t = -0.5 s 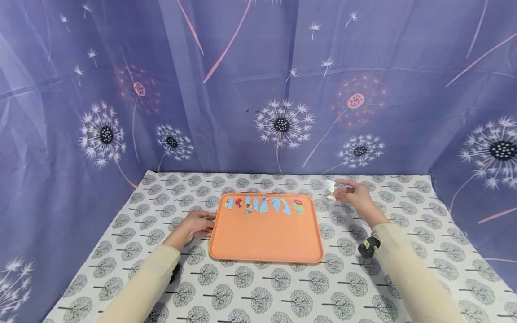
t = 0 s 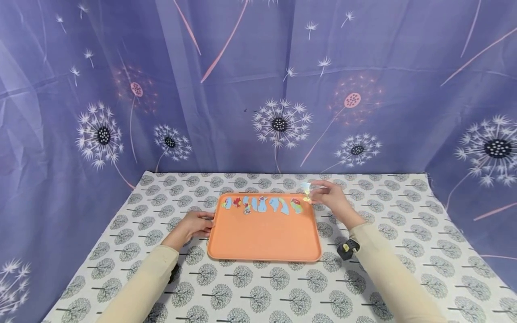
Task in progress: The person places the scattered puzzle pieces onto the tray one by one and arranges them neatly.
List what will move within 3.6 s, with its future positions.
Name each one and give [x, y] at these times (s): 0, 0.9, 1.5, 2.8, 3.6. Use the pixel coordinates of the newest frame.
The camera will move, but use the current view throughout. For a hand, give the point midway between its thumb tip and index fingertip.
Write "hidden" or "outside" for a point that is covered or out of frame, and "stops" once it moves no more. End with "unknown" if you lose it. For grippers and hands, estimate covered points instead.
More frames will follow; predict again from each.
light blue and yellow puzzle piece: [306, 192] [258, 201] [233, 213] [224, 226] [223, 227]
right hand: [314, 189] [266, 200] [241, 211] [230, 223] [237, 216]

